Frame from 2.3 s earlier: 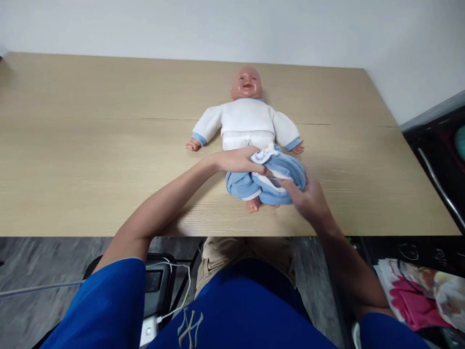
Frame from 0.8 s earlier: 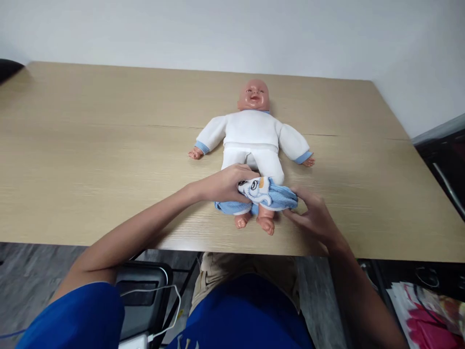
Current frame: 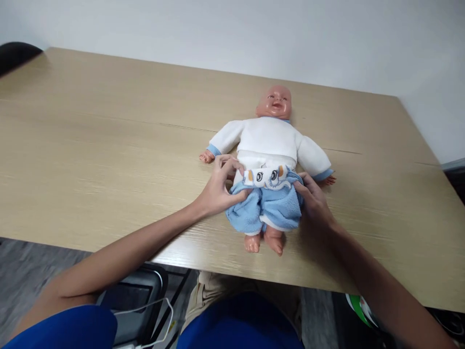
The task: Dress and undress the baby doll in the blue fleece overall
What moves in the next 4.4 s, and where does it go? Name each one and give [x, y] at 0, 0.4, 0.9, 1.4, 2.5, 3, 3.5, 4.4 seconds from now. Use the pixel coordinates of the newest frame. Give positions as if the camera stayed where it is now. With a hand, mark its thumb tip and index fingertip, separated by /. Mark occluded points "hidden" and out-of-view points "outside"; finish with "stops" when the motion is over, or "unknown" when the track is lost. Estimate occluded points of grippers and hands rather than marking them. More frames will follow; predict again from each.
blue fleece overall: [265, 200] [268, 199] [270, 199] [265, 194] [269, 178] [268, 176] [267, 179] [271, 171]
left hand: [251, 191]/[245, 177] [249, 181]/[242, 180] [253, 189]/[244, 186] [246, 168]/[237, 171] [248, 134]/[250, 150] [241, 159]/[237, 160] [245, 153]/[238, 152] [243, 142]/[237, 147]
right hand: [290, 179]/[292, 184] [292, 176]/[288, 181] [294, 174]/[288, 179] [297, 172]/[293, 178] [301, 142]/[290, 150] [302, 154]/[293, 156] [299, 158]/[299, 164] [297, 156]/[294, 165]

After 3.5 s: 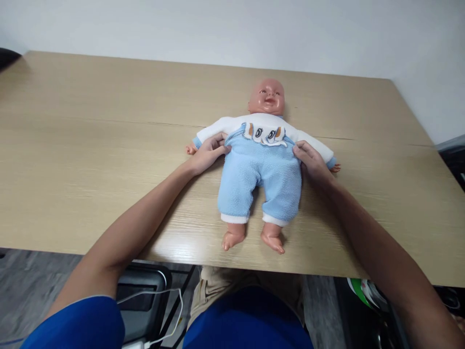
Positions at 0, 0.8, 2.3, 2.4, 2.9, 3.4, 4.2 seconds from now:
blue fleece overall: [262, 172] [265, 162] [264, 166] [264, 166] [261, 173] stops
left hand: [236, 146]/[231, 146] [234, 134]/[229, 140] [228, 134]/[228, 139] [230, 134]/[230, 138] [228, 131]/[225, 141] [230, 128]/[230, 134] [229, 128]/[229, 134]

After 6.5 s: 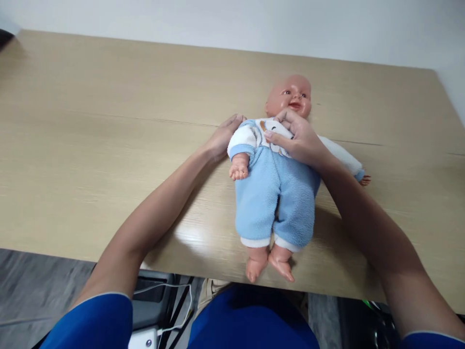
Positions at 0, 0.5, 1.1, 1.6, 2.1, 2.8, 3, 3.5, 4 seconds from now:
left hand: [247, 112]/[243, 126] [247, 128]/[243, 133] [261, 120]/[257, 122] [265, 119]/[263, 120] [308, 142]/[316, 137] [338, 146]/[335, 147] [337, 151]/[335, 153] [337, 157]/[331, 152] [339, 150]/[332, 142]
right hand: [257, 136]/[270, 129] [262, 132]/[275, 126] [267, 128]/[281, 126] [299, 138]/[306, 137] [331, 177]/[336, 157] [345, 143]/[372, 122] [324, 136]/[334, 123] [320, 164]/[315, 147] [319, 159]/[312, 150]

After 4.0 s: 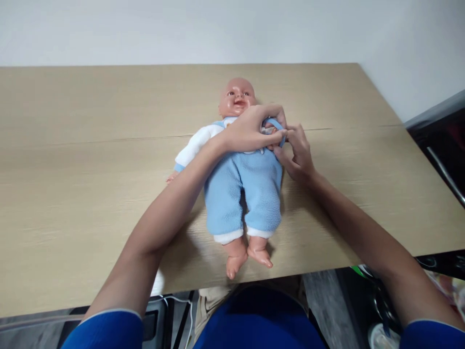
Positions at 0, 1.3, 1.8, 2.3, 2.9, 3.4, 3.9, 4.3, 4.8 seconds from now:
left hand: [288, 138]/[282, 132] [269, 128]/[270, 117] [272, 121]/[273, 109] [265, 129]/[270, 125] [266, 130]/[271, 122] [220, 143]/[215, 142] [214, 155]/[209, 162] [216, 157]/[216, 162] [220, 149]/[215, 152]

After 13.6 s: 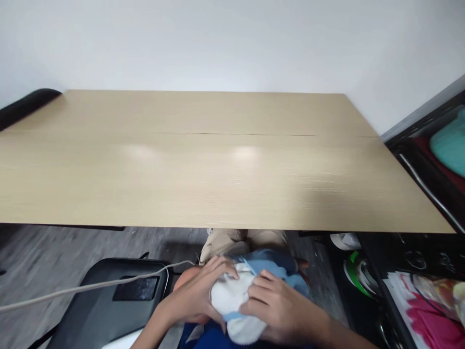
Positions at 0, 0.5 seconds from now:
blue fleece overall: [270, 272] [272, 282]
left hand: [230, 332]/[235, 279] [222, 283]/[223, 282]
right hand: [242, 329]/[246, 315] [285, 322]/[287, 331]

